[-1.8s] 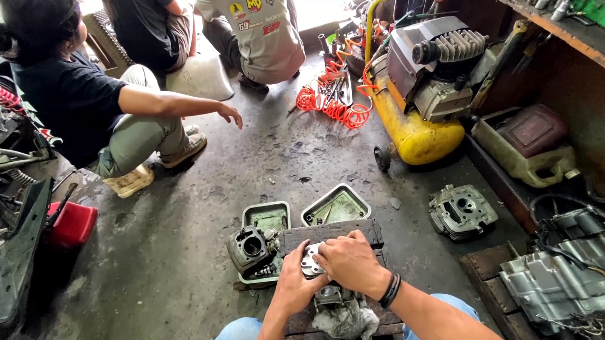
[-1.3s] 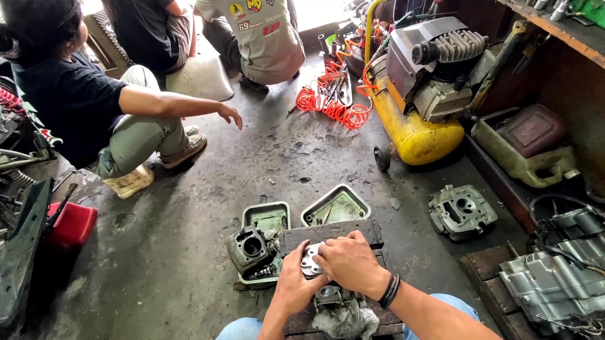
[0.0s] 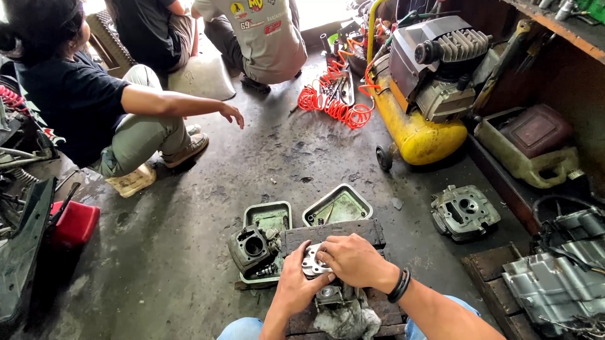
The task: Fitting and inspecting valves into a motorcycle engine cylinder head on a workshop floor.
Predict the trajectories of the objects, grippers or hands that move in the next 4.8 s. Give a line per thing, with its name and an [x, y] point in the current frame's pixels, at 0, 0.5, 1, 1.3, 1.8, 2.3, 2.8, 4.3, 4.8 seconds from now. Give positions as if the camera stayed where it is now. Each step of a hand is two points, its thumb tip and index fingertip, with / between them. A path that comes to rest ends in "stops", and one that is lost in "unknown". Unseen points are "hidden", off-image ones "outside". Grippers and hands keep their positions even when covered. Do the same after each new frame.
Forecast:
right hand: [320, 256]/[324, 257] [326, 249]/[323, 252] [328, 243]/[326, 244] [328, 241]/[326, 241] [327, 246]/[329, 244] stops

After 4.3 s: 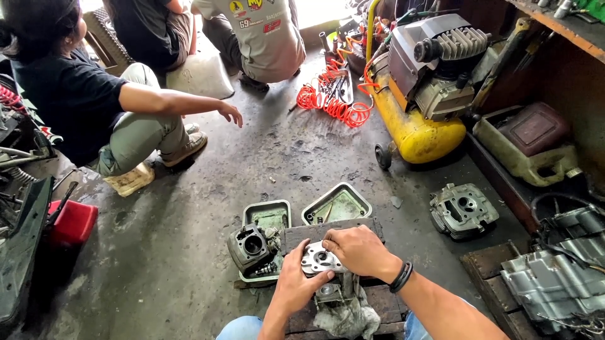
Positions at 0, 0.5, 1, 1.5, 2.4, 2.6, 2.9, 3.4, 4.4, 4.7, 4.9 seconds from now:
silver cylinder head: [325, 265] [325, 265] [326, 265] [327, 265] [324, 279] [321, 273] [322, 282] [324, 287] [316, 285] stops
left hand: [331, 275]/[307, 243] [331, 276]/[307, 242] [331, 275]/[308, 242] [332, 275]/[307, 243] [335, 299]/[303, 259] [335, 299]/[299, 257] [335, 312]/[299, 261] [336, 318]/[302, 265] [327, 314]/[296, 264] stops
right hand: [325, 243]/[331, 242] [326, 243]/[332, 242] [326, 243]/[331, 241] [327, 244]/[331, 242] [322, 264]/[325, 267] [324, 264]/[327, 264] [321, 269]/[323, 272] [318, 279]/[319, 281] [310, 271]/[315, 276] stops

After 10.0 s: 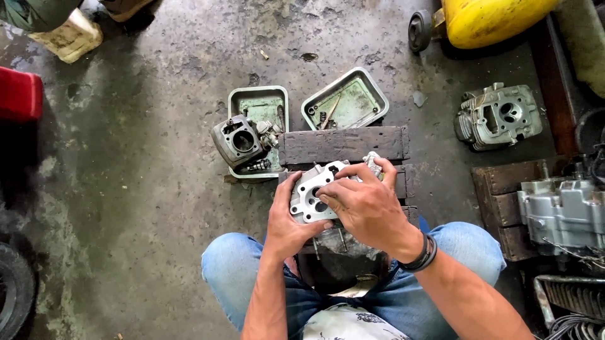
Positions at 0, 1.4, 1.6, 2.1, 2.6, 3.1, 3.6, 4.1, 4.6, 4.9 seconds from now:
silver cylinder head: [322, 196] [324, 197] [323, 197] [327, 188] [329, 186] stops
small engine valve: [317, 195] [317, 191] [317, 193] [317, 188] [326, 185] stops
left hand: [335, 228]/[301, 173] [337, 229]/[302, 173] [337, 229]/[303, 173] [341, 215]/[305, 167] [345, 213]/[306, 166] [342, 211]/[306, 165] stops
right hand: [321, 195]/[323, 196] [320, 191]/[322, 191] [321, 192]/[324, 192] [321, 189]/[322, 186] [330, 182]/[332, 179] [326, 182]/[333, 182] [326, 179]/[334, 179] stops

